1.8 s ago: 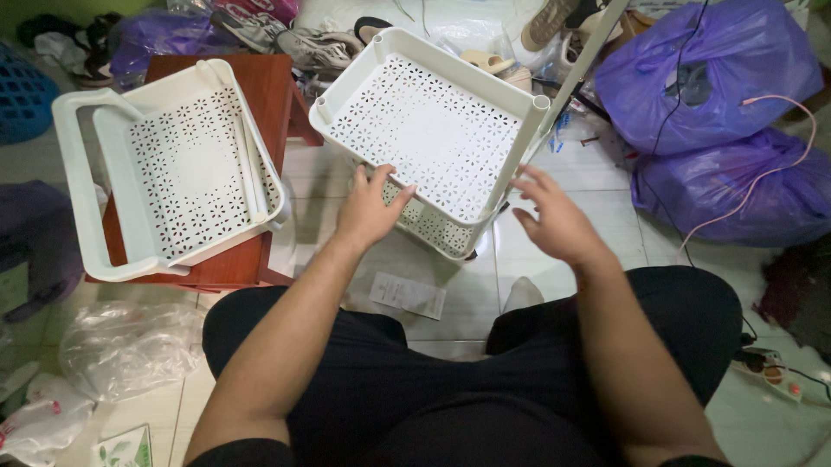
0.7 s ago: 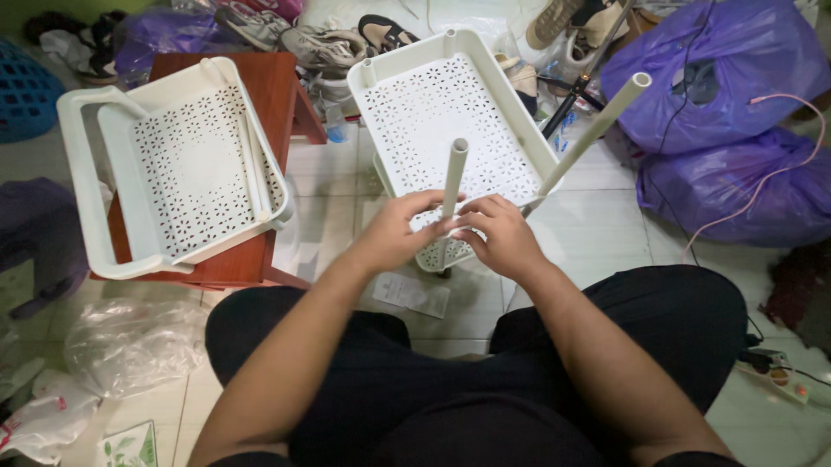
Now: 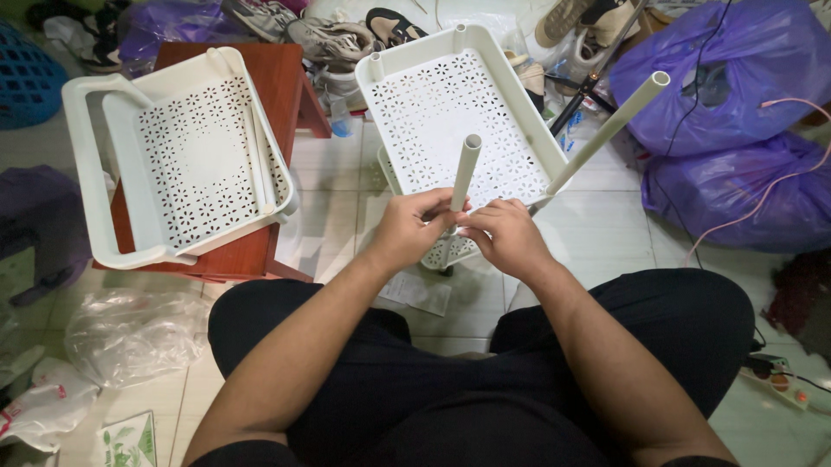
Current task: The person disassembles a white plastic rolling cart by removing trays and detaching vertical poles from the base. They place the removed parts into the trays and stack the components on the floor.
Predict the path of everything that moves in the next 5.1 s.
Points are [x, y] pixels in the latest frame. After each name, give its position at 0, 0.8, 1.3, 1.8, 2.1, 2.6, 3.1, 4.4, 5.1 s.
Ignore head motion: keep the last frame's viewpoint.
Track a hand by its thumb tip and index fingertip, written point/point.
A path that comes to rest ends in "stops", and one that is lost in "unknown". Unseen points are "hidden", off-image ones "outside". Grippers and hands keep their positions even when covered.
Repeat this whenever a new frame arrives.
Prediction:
white perforated cart tray: [457, 125] [456, 123] [452, 128] [449, 128] [450, 127] [452, 130] [458, 130] [439, 133] [438, 126]
white wheeled cart base: [435, 214] [436, 226] [421, 225] [416, 217] [416, 217] [420, 224] [461, 236] [450, 245] [426, 236]
white plastic pole: [464, 175] [425, 149] [255, 78] [224, 130] [244, 150] [246, 164] stops
white plastic pole: [606, 134] [602, 134] [602, 134] [598, 133] [599, 132] [599, 134] [608, 134] [526, 168] [526, 154]
left hand: [460, 216]/[466, 198] [449, 190]/[439, 169] [282, 91]/[248, 57] [240, 153]/[224, 142] [254, 165]/[239, 156] [257, 172]/[243, 161] [429, 207]/[389, 155] [519, 204]/[526, 172] [519, 196]/[520, 177]
right hand: [462, 235]/[459, 221] [459, 236]/[458, 226] [459, 234]/[457, 226] [459, 233]/[458, 223] [458, 233]/[456, 223] [458, 237]/[453, 226] [622, 154]/[633, 141] [500, 229]/[500, 216] [500, 224]/[498, 213]

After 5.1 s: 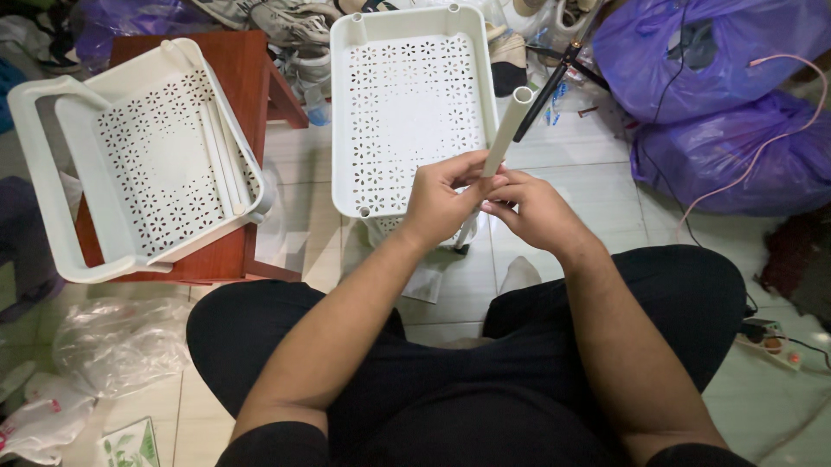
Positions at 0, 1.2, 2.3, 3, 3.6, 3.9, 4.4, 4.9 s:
white perforated cart tray: [413, 110] [410, 120] [411, 118] [413, 125] [428, 112] [428, 110] [442, 106] [440, 112]
white wheeled cart base: [409, 227] [410, 230] [407, 233] [418, 237] [424, 238] [421, 236] [420, 227] [420, 227]
white plastic pole: [504, 137] [245, 79] [203, 165] [206, 174] stops
left hand: [501, 181]/[502, 160] [303, 70]/[274, 38] [216, 180]/[205, 172] [375, 189]/[344, 137] [343, 159]/[352, 153] [342, 153]/[346, 146] [343, 144]/[344, 132] [373, 177]/[344, 154]
right hand: [484, 211]/[482, 199] [485, 211]/[480, 201] [485, 210]/[480, 199] [501, 170]/[501, 156] [529, 155]/[503, 147] [525, 158]/[507, 151] [513, 168]/[519, 144] [464, 203]/[499, 163]

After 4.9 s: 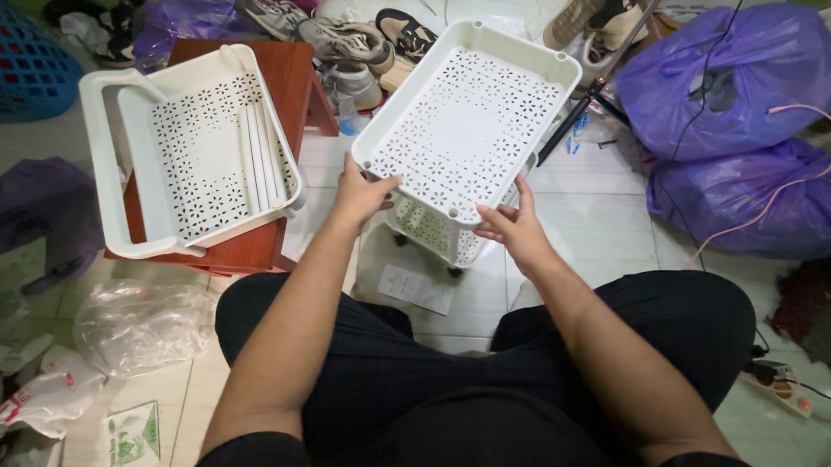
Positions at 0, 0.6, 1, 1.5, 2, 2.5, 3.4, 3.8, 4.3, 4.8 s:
white perforated cart tray: [467, 123] [464, 122] [463, 113] [462, 117] [461, 114] [423, 111] [445, 114] [446, 118] [439, 78] [421, 61]
white wheeled cart base: [439, 231] [447, 231] [462, 215] [450, 211] [465, 205] [434, 213] [444, 225] [437, 205] [438, 204] [427, 188]
left hand: [399, 180]/[372, 157] [419, 175]/[398, 136] [445, 218]/[474, 181] [369, 189]/[398, 179] [438, 212]/[449, 176] [378, 173]/[370, 130] [417, 194]/[424, 194] [456, 247]/[467, 204] [446, 155]/[441, 143] [420, 120]/[412, 119]
right hand: [484, 210]/[520, 176] [497, 207]/[513, 166] [503, 221]/[505, 167] [505, 217]/[521, 164] [537, 202]/[554, 168] [467, 264]/[453, 213] [461, 238]/[460, 213] [455, 231]/[452, 222] [443, 177]/[430, 172] [433, 147]/[415, 156]

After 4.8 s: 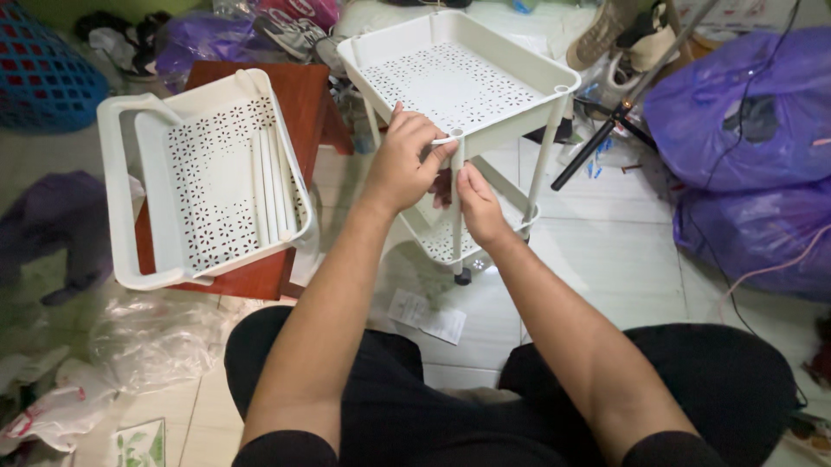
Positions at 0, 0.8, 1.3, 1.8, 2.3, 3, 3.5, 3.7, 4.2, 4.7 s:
white perforated cart tray: [454, 80] [444, 71] [440, 75] [446, 75] [442, 96] [441, 101] [433, 113] stops
white wheeled cart base: [454, 214] [459, 198] [463, 198] [459, 200] [447, 207] [454, 218] [461, 224] stops
left hand: [452, 146]/[442, 144] [441, 130]/[425, 136] [438, 130]/[423, 137] [441, 146]/[429, 144] [419, 186]/[410, 182] [469, 191]/[462, 160] [491, 182]/[489, 182] [489, 180]/[488, 179] [490, 168]/[491, 163] [487, 181]/[488, 178]
right hand: [463, 170]/[442, 177] [450, 161]/[434, 165] [445, 165]/[434, 163] [445, 178]/[439, 171] [439, 206]/[441, 199] [495, 185]/[494, 176] [494, 193]/[491, 190] [493, 193]/[491, 188] [491, 195]/[492, 190] [498, 189]/[497, 186]

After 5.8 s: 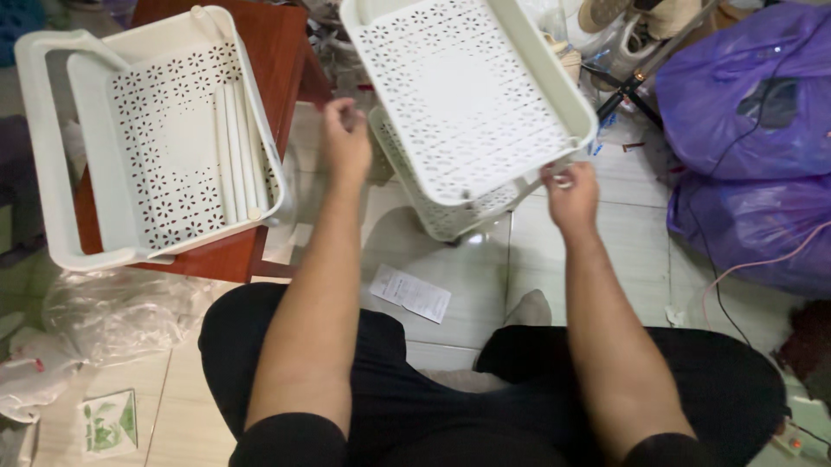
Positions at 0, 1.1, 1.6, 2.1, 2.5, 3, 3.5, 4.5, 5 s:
white perforated cart tray: [465, 91] [465, 91] [475, 105] [476, 130] [473, 125] [468, 142] [485, 142] [508, 157] [534, 144]
white wheeled cart base: [441, 201] [423, 173] [439, 187] [460, 221] [459, 217] [458, 233] [457, 239] [454, 252] [476, 236]
left hand: [362, 113]/[353, 103] [408, 210]/[422, 197] [408, 219]/[427, 204] [441, 237]/[448, 230] [403, 224]/[398, 222] [427, 244]/[423, 245] [480, 264]/[477, 261] [429, 277]/[425, 275] [417, 246]/[418, 241]
right hand: [545, 172]/[555, 169] [442, 263]/[436, 238] [465, 249]/[474, 252] [510, 246]/[522, 237] [504, 236]/[515, 237] [490, 236]/[498, 220] [490, 226]/[515, 205] [505, 214]/[513, 204] [575, 184]/[588, 182]

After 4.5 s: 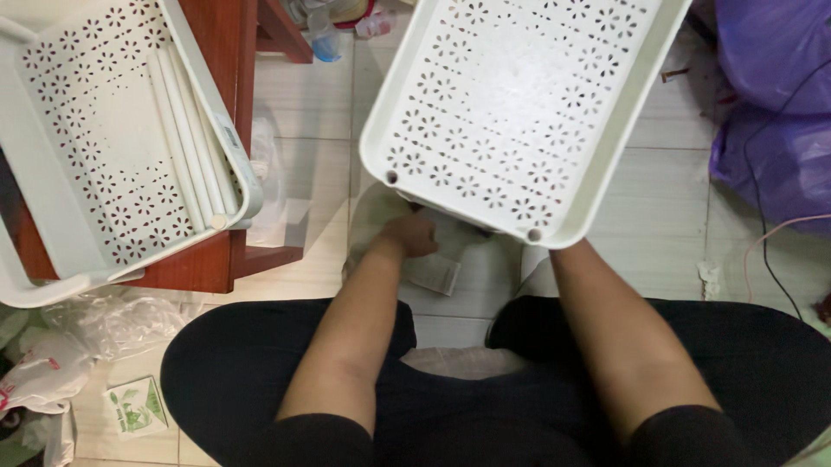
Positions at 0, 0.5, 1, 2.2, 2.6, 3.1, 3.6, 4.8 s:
white perforated cart tray: [519, 104] [553, 82] [560, 47] [574, 41] [593, 24] [592, 17] [583, 27] outside
white wheeled cart base: [457, 218] [482, 198] [483, 184] [471, 165] [498, 180] [498, 184] [489, 187] [485, 262]
left hand: [430, 246]/[426, 241] [415, 214]/[416, 207] [398, 89]/[392, 75] [457, 180]/[465, 152] [490, 163]/[493, 134] [491, 151]/[492, 118] [488, 156]/[488, 118] [526, 174]/[545, 140]
right hand: [515, 171]/[524, 159] [600, 128]/[616, 125] outside [459, 165]/[459, 165] [459, 163]/[461, 148] [462, 146]/[457, 148] [446, 157]/[444, 171] [666, 130]/[603, 99]

